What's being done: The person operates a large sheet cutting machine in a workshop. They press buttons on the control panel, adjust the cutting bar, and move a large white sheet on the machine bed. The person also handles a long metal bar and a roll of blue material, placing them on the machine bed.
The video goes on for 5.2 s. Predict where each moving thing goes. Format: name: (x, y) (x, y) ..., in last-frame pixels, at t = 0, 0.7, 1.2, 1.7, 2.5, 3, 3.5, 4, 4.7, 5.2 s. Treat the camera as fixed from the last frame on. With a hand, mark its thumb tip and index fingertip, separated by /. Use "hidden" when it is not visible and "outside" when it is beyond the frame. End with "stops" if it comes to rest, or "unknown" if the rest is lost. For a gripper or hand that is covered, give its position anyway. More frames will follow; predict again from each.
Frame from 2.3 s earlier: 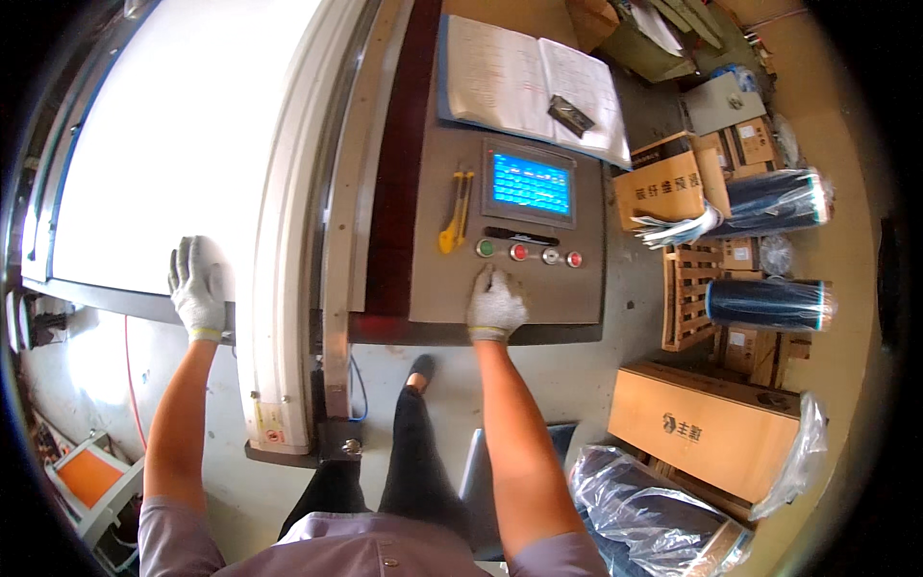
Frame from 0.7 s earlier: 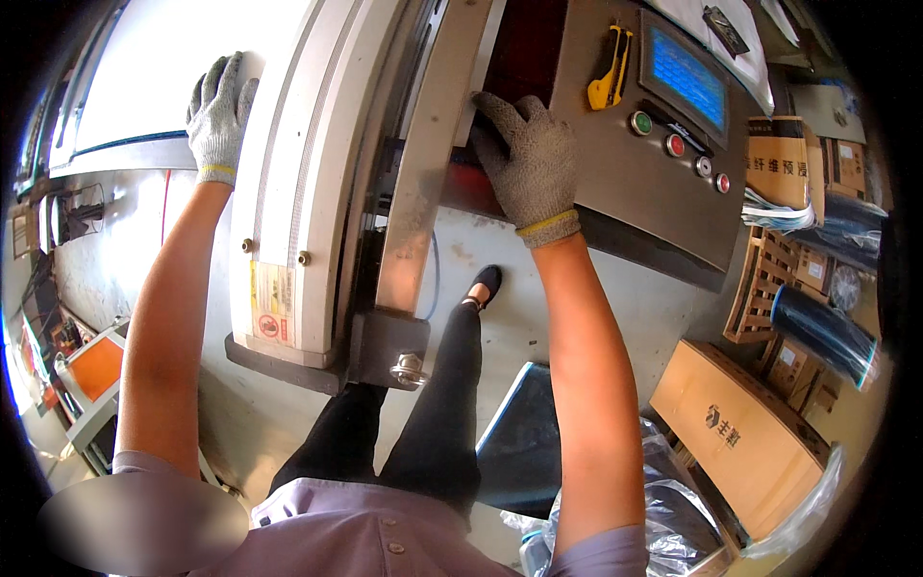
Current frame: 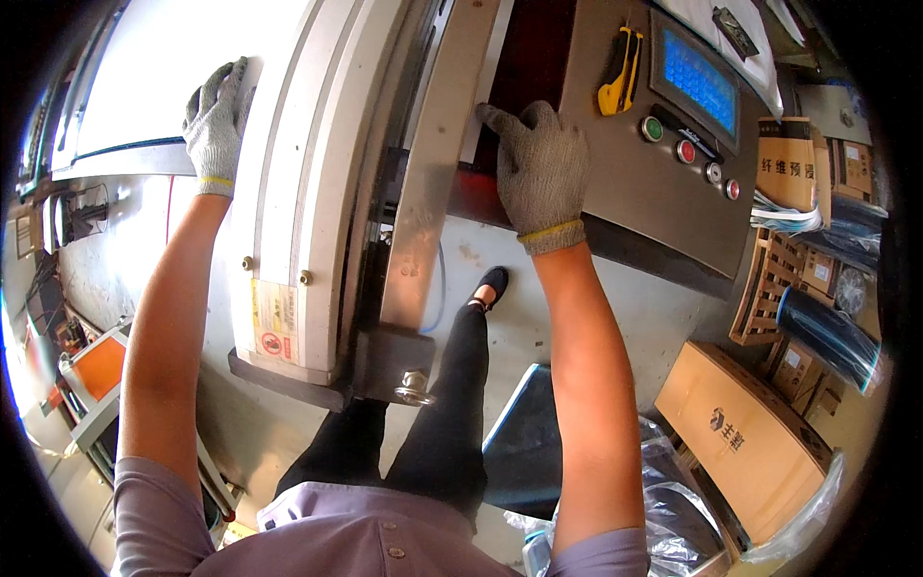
large white sheet: (180, 50) outside outside outside (210, 8) (172, 63) (170, 59) (179, 57) outside outside
left hand: (250, 94)/(241, 67) (214, 111)/(199, 82) (218, 112)/(206, 84) unknown
right hand: (509, 144)/(490, 113) (467, 174)/(476, 123) (463, 179)/(474, 129) (469, 182)/(475, 134) (477, 158)/(480, 119) (498, 136)/(486, 113) (512, 143)/(484, 117) (505, 150)/(481, 120) (464, 168)/(477, 118) (464, 173)/(475, 122)

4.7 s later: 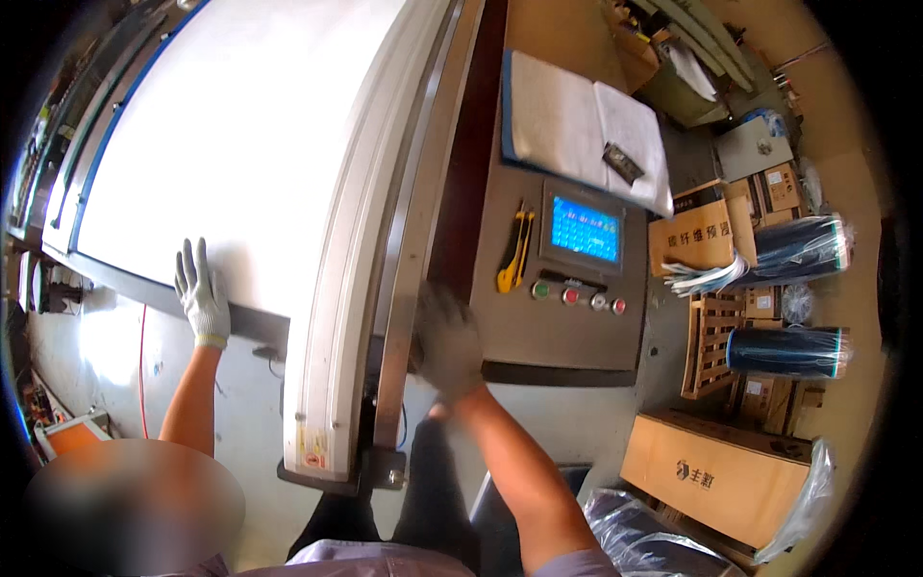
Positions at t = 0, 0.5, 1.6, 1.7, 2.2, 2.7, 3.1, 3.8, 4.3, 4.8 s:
large white sheet: (231, 123) (253, 107) stops
right hand: (411, 337)/(417, 300) (411, 338)/(416, 301) (521, 323)/(541, 304) (524, 309)/(542, 289) stops

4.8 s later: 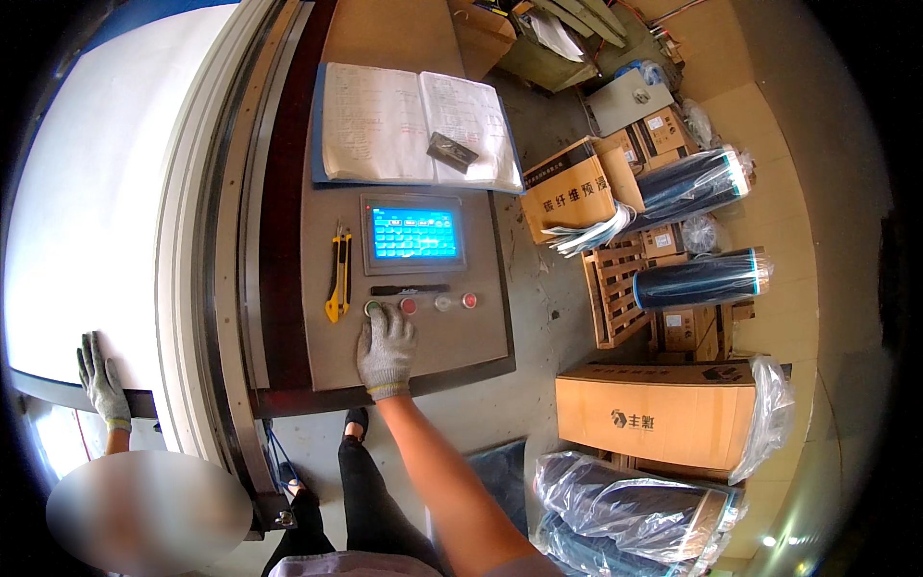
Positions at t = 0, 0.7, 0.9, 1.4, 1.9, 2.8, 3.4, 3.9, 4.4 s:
right hand: (368, 325)/(376, 306) (368, 324)/(380, 305) (370, 323)/(379, 304) (372, 320)/(382, 303) (371, 319)/(381, 302) (376, 316)/(389, 300) (349, 343)/(362, 352) (345, 377)/(352, 357) (354, 371)/(362, 348)

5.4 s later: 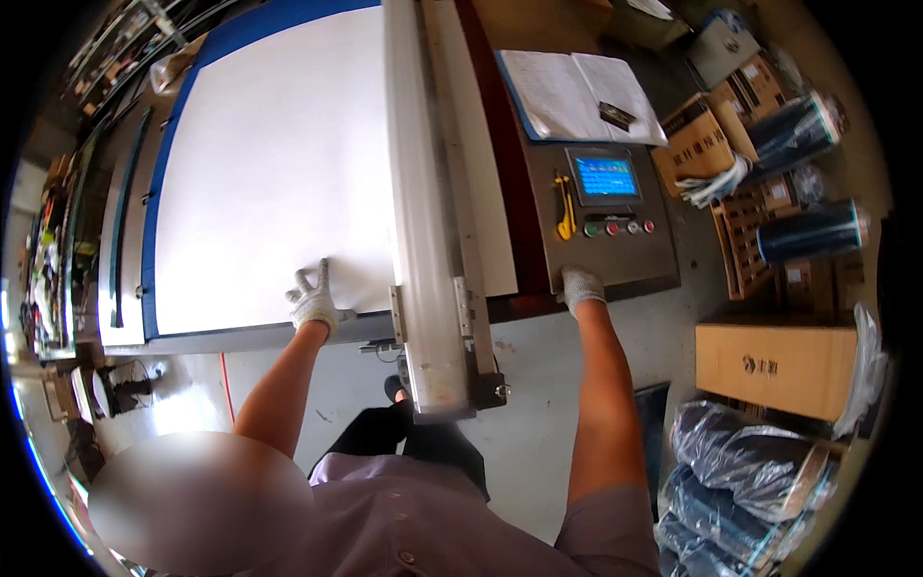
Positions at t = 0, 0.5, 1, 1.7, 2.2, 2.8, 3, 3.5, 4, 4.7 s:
left hand: (354, 319)/(326, 262) (322, 308)/(328, 267) (222, 303)/(219, 254) (195, 316)/(196, 264) stops
right hand: (567, 281)/(571, 277) (540, 291)/(547, 291) (321, 304)/(335, 301) (330, 310)/(350, 296) (349, 304)/(368, 298) (348, 308)/(371, 299) (338, 311)/(362, 302) (350, 305)/(371, 297) (339, 306)/(355, 301) (337, 310)/(359, 302)

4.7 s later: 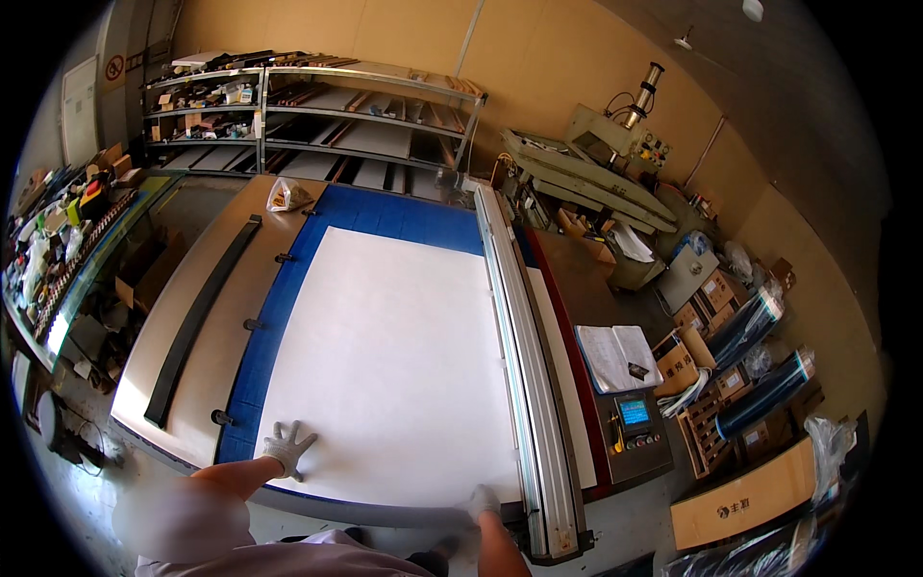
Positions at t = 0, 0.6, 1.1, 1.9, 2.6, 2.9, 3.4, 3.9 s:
right hand: (455, 504)/(474, 499) (456, 504)/(474, 499) (455, 505)/(474, 499) (456, 505)/(475, 499) (456, 505)/(474, 499) (456, 506)/(474, 498) (463, 498)/(474, 495) (423, 501)/(441, 495)

